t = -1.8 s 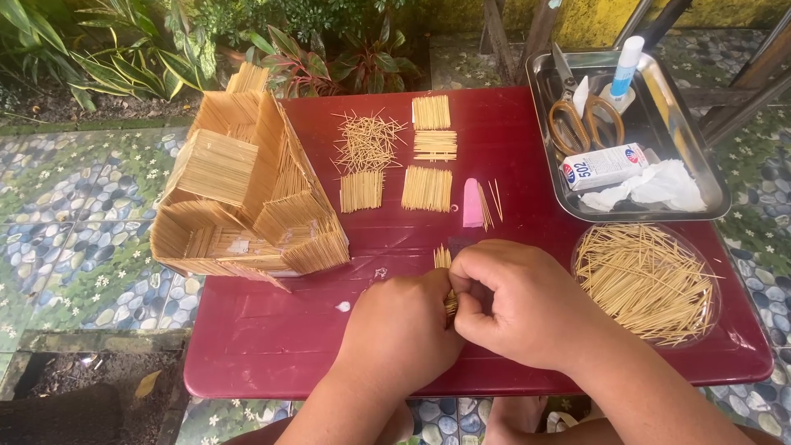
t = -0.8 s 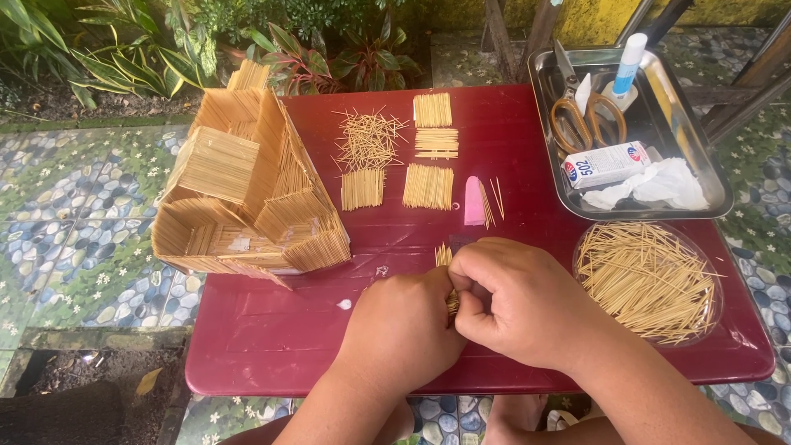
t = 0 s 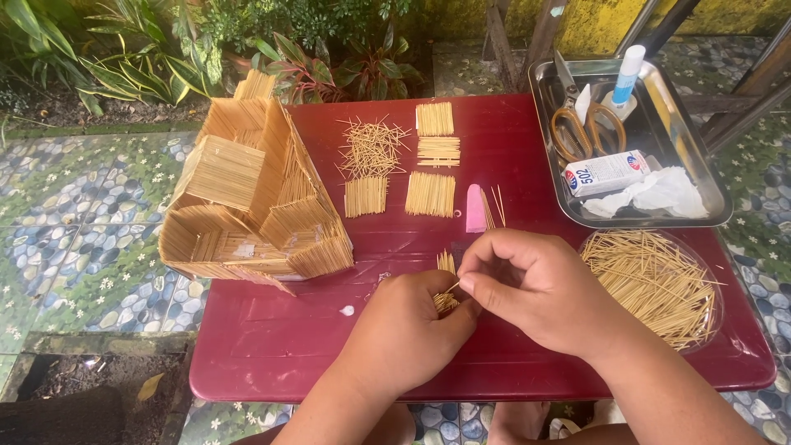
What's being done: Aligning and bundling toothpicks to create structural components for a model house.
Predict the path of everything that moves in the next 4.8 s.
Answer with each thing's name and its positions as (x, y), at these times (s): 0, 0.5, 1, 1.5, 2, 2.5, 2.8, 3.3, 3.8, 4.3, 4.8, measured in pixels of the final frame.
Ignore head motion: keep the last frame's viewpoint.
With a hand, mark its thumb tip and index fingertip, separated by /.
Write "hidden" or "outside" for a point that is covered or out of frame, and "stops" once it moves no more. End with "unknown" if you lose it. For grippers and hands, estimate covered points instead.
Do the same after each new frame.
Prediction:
bundle of toothpicks: (444, 303) (441, 299) (421, 281) (398, 267) (405, 271) (409, 274) (407, 273) (405, 272) (405, 270) (409, 274) (397, 269)
single toothpick: (454, 287) (449, 288) (471, 299) (449, 270) (456, 272) (455, 272) (454, 273) (454, 272) (452, 270) (492, 235) (466, 272)
left hand: (476, 297)/(442, 327) (469, 302)/(449, 325) (477, 288)/(474, 304) (455, 270)/(441, 274) (463, 278)/(448, 284) (467, 281)/(450, 289) (454, 278)/(457, 286) (453, 270)/(461, 280) (454, 271)/(452, 281) (457, 276)/(459, 274) (436, 268)/(436, 274)
right hand: (462, 282)/(462, 288) (454, 283)/(449, 284) (480, 271)/(484, 285) (452, 323)/(450, 231) (455, 318)/(449, 238) (454, 316)/(448, 239) (454, 319)/(448, 240) (454, 319)/(449, 240) (452, 330)/(447, 234) (514, 238)/(507, 235) (479, 266)/(472, 277)

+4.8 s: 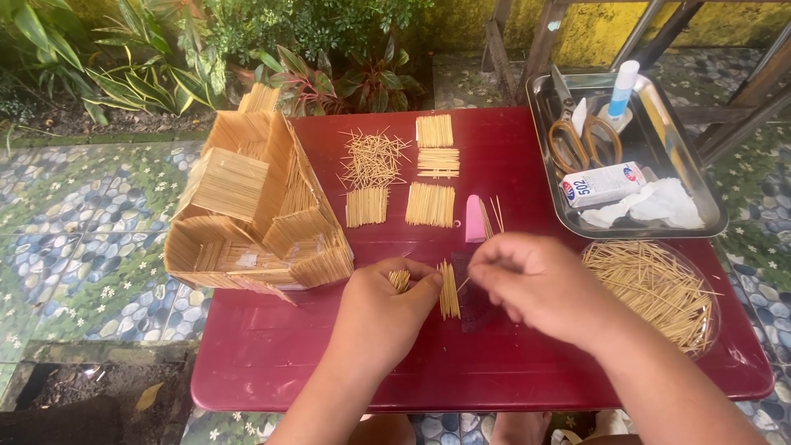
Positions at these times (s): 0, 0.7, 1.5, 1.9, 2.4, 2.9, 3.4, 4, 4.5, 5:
bundle of toothpicks: (398, 279) (413, 296) (418, 296) (418, 295) (421, 297) (421, 297) (419, 294) (398, 271) (402, 274) (433, 303)
dark translucent protractor: (473, 297) (473, 296) (469, 296) (467, 293) (469, 291) (469, 292) (469, 289) (462, 262) stops
left hand: (436, 279)/(437, 285) (427, 305)/(404, 326) (433, 302)/(434, 297) (434, 302)/(436, 290) (431, 305)/(442, 293) (432, 303)/(439, 294) (433, 300)/(441, 290) (434, 280)/(448, 272) (443, 288)/(445, 280) (457, 314)/(468, 321)
right hand: (479, 277)/(472, 288) (475, 271)/(467, 262) (471, 299)/(468, 294) (459, 301)/(457, 293) (465, 304)/(456, 281) (466, 307)/(455, 282) (469, 303)/(457, 275) (464, 294)/(447, 255) (442, 329)/(436, 273) (464, 308)/(463, 309)

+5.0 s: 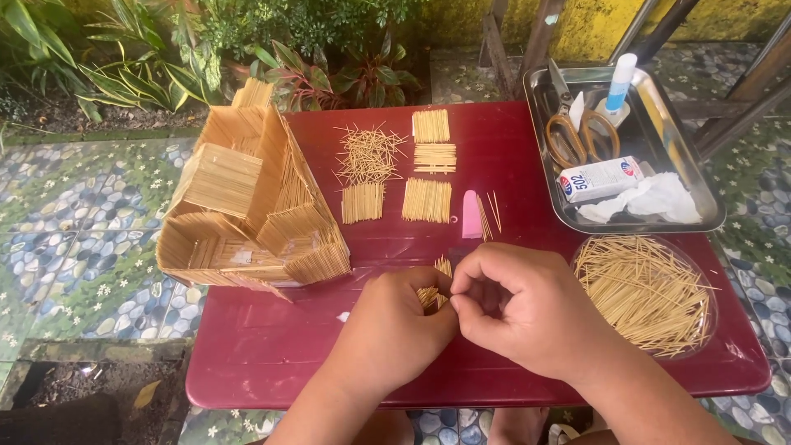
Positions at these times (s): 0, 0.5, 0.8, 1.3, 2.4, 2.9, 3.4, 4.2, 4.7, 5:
bundle of toothpicks: (429, 298) (438, 304) (442, 307) (434, 303) (404, 279) stops
single toothpick: hidden hidden hidden (458, 293) (452, 282) (450, 271) (451, 273) (448, 281) stops
left hand: (453, 309)/(464, 316) (437, 318)/(434, 327) (443, 323)/(446, 322) (464, 302)/(459, 310) (460, 288)/(440, 290) (454, 275)/(450, 282) (454, 273)/(446, 279) (449, 280)/(451, 292) (452, 282)/(448, 294) (460, 283)/(446, 297)
right hand: (460, 302)/(459, 303) (460, 306)/(463, 315) (467, 308)/(470, 316) (479, 294)/(476, 299) (474, 272)/(465, 247) (443, 323)/(451, 237) (449, 318)/(449, 239) (448, 328)/(442, 248) stops

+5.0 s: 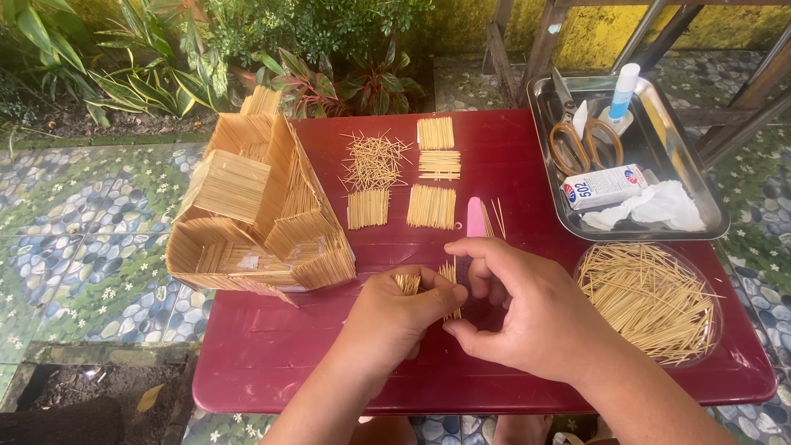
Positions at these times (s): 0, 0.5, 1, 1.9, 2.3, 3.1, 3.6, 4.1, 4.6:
bundle of toothpicks: (408, 284) (406, 283) (401, 284) (429, 301) (439, 307) (444, 311) (430, 306) (397, 276) (406, 283)
single toothpick: (455, 287) (452, 287) (433, 290) hidden hidden hidden hidden hidden hidden
single toothpick: hidden hidden hidden hidden hidden hidden (471, 294) (446, 261) (449, 273)
left hand: (465, 290)/(452, 303) (460, 285)/(451, 301) (418, 298)/(394, 311) (450, 313)/(470, 312) (441, 320)/(444, 329) (442, 325)/(439, 332) (468, 306)/(459, 329) (445, 264)/(461, 286) (453, 270)/(476, 285)
right hand: (455, 330)/(449, 254) (454, 334)/(446, 254) (454, 335)/(446, 251) (461, 302)/(458, 299) (465, 313)/(465, 319) (474, 317)/(476, 320) (496, 297)/(504, 302) (464, 313)/(460, 244) (448, 327)/(450, 240)

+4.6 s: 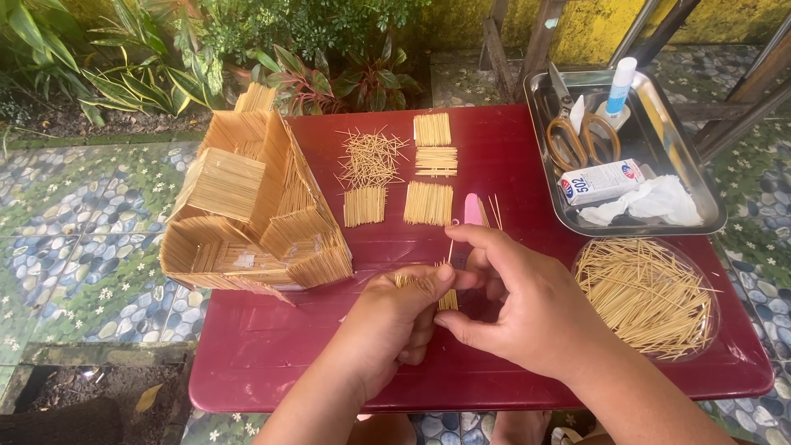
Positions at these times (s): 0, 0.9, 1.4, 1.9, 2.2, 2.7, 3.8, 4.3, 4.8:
bundle of toothpicks: (403, 281) (409, 284) (410, 285) (410, 285) (407, 284) (401, 286) (434, 301) (441, 309) (444, 310)
single toothpick: (446, 269) (453, 281) (453, 282) (453, 283) (452, 282) (429, 282) hidden hidden hidden
left hand: (449, 267)/(473, 281) (467, 294)/(457, 300) (465, 298)/(453, 303) (461, 295)/(457, 305) (455, 287)/(454, 300) (417, 300)/(389, 311) (451, 308)/(458, 309) (439, 319)/(435, 329) (443, 326)/(442, 327)
right hand: (446, 324)/(447, 237) (451, 326)/(444, 250) (454, 325)/(443, 251) (453, 325)/(442, 250) (451, 325)/(442, 250) (449, 332)/(442, 240) (462, 301)/(461, 301) (464, 310)/(467, 319) (474, 312)/(474, 315)

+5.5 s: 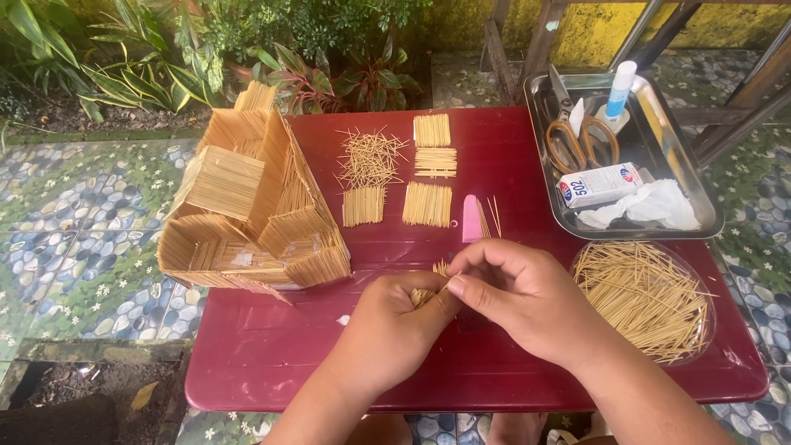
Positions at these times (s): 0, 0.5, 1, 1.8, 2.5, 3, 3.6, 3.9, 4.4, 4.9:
bundle of toothpicks: (420, 297) (399, 280) (404, 283) (395, 276) (398, 277) (403, 284) (379, 269) (382, 268) (395, 276) (400, 283)
single toothpick: hidden (464, 290) (453, 295) (445, 285) (447, 285) (450, 284) (444, 270) (432, 272) (445, 288) (448, 286)
left hand: (464, 288)/(463, 317) (451, 277)/(459, 289) (463, 292)/(452, 303) (452, 281)/(443, 290) (453, 288)/(441, 294) (457, 300)/(449, 306) (437, 279)/(429, 285) (440, 272)/(431, 284) (450, 291)/(444, 300) (458, 299)/(448, 305)
right hand: (451, 286)/(449, 283) (476, 267)/(481, 287) (454, 291)/(450, 264) (444, 335)/(440, 247) (446, 333)/(443, 253) (451, 327)/(443, 251) (456, 294)/(460, 266) (444, 309)/(454, 310) (445, 337)/(440, 257) (449, 330)/(441, 256)

